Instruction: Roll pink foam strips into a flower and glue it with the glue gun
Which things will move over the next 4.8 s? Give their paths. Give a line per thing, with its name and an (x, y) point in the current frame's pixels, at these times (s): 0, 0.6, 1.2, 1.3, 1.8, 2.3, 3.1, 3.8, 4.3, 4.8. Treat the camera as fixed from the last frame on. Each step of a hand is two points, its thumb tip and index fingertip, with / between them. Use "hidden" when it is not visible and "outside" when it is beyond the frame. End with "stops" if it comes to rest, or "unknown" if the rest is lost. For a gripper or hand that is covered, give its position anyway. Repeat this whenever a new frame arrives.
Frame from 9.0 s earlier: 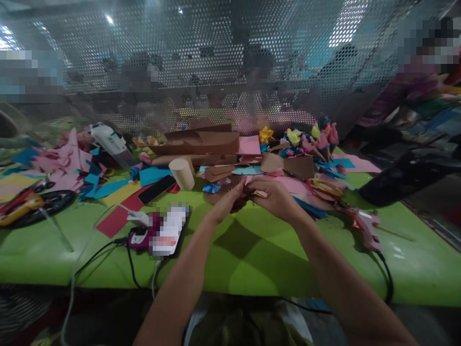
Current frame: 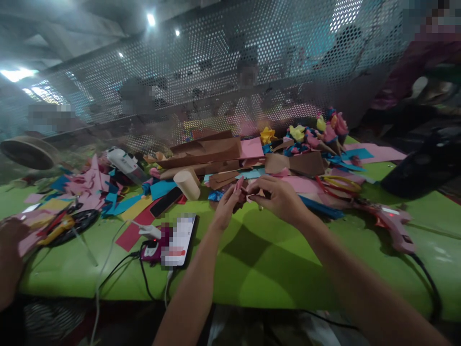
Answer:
left hand: (242, 188)/(245, 185) (245, 193)/(247, 189) (246, 194)/(247, 192) (247, 194)/(248, 193) (247, 196)/(247, 189) (245, 194)/(246, 193) (242, 195)/(248, 190) stops
right hand: (250, 198)/(245, 196) (250, 200)/(244, 206) (250, 201)/(245, 201) (249, 199)/(246, 203) (251, 199)/(244, 205) (250, 198)/(245, 200) (250, 199)/(245, 205) stops

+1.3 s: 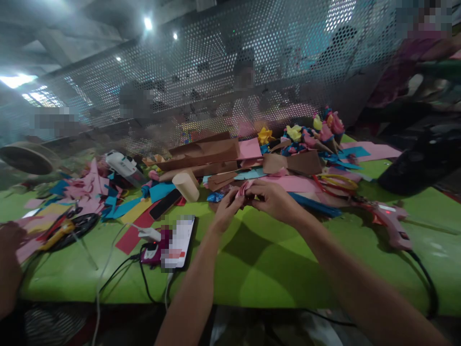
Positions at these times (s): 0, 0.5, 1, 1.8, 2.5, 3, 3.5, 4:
left hand: (245, 195)/(246, 194) (245, 197)/(245, 190) (243, 194)/(244, 193) (240, 196)/(246, 191) (238, 195)/(242, 188) (240, 197)/(244, 190) (240, 197)/(244, 190) (234, 197)/(241, 191)

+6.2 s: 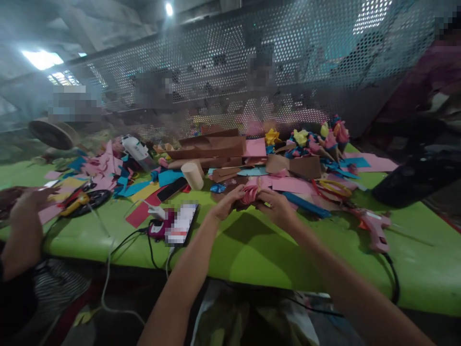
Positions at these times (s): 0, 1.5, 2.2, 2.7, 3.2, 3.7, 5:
pink foam flower: (250, 195) (259, 195) (258, 190) (256, 190) (255, 191) stops
right hand: (255, 203)/(250, 207) (258, 199)/(254, 199) (256, 197)/(251, 194) (256, 197)/(251, 196) stops

